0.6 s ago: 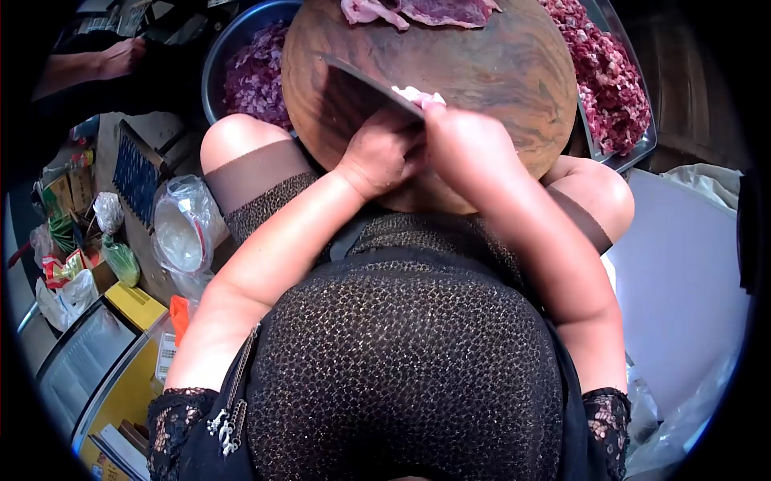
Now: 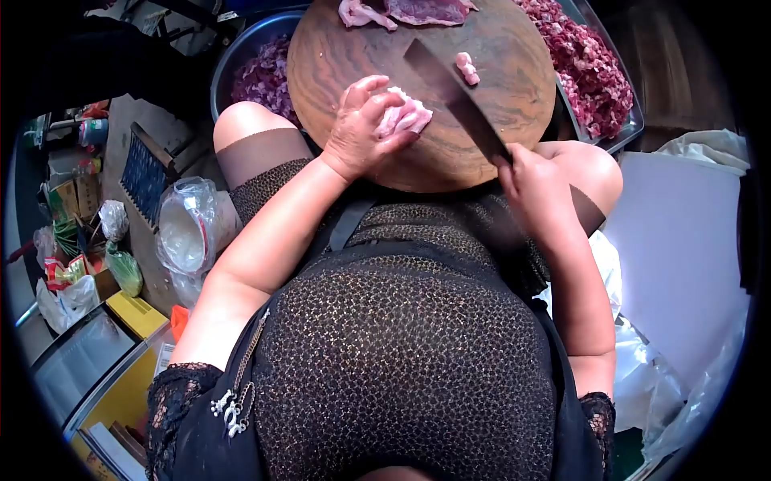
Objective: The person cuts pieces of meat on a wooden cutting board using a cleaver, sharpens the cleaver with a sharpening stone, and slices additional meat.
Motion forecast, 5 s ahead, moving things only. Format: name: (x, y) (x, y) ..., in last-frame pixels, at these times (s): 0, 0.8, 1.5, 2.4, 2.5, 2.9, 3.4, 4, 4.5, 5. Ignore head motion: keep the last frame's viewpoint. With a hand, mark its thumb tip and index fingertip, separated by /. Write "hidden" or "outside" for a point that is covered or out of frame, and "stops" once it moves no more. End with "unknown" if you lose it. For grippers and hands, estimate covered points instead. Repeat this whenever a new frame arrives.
dark steel cleaver with wooden handle: (460, 102) (409, 96) (403, 118) (399, 122) (361, 98) (468, 49) (492, 50) (496, 50) (474, 79) (489, 67)
bunch of short fatty meat strips: (404, 115) (407, 118) (400, 108) (395, 121) (394, 116) (395, 133) (432, 134) hidden hidden hidden
small pile of diced meat: (466, 67) (466, 67) (466, 67) (466, 67) (466, 67) (451, 88) (522, 67) stops
long pale meat strip: (359, 13) (359, 13) (359, 13) (359, 13) (359, 13) (359, 13) (368, 3) outside (412, 115) (427, 110)
pink and white meat strip: hidden hidden hidden hidden hidden hidden hidden hidden (385, 108) (412, 114)
left hand: (407, 130)/(400, 100) (408, 133)/(406, 120) (407, 137)/(410, 121) (397, 142)/(399, 132) (396, 144)/(396, 135) (381, 130)/(377, 119) (379, 13)/(388, 1) outside (380, 118)/(373, 134) (399, 115)/(390, 104)
right hand: (500, 159)/(508, 163) (465, 131)/(469, 134) (461, 161)/(464, 160) (458, 167)/(461, 170) (420, 140)/(419, 137) (492, 83)/(492, 92) (513, 95)/(516, 105) (511, 94)/(510, 98) (503, 120)/(504, 125) (509, 111)/(509, 116)

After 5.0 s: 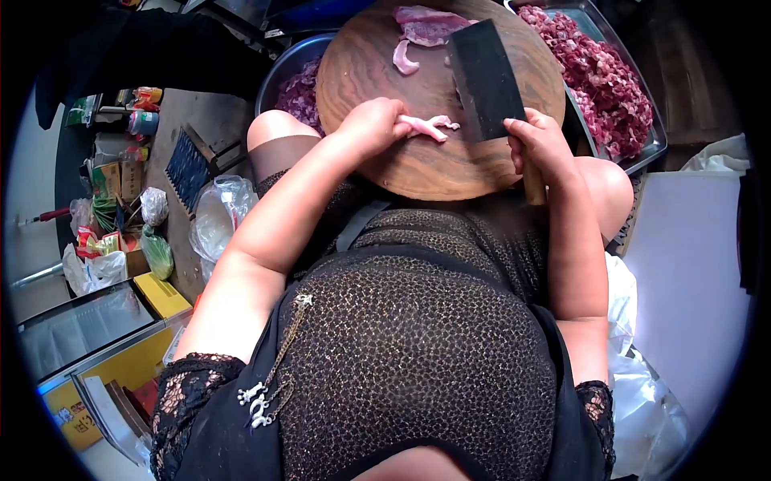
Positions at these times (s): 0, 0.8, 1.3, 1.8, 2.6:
dark steel cleaver with wooden handle: (485, 79) (463, 101) (489, 62) (481, 69) (482, 73)
pink and white meat strip: (422, 127) (405, 122) (398, 124) (398, 124) (424, 115)
short curved meat strip: (401, 59) (401, 59) (403, 81) (405, 104) (429, 108)
left hand: (409, 128)/(403, 118) (408, 149)/(376, 140) (409, 56)/(424, 49) (406, 114)/(400, 92) (437, 116)/(425, 107)
right hand: (506, 121)/(507, 126) (489, 134)/(496, 139) (507, 100)/(505, 105) (504, 108)/(504, 117) (502, 112)/(507, 121)

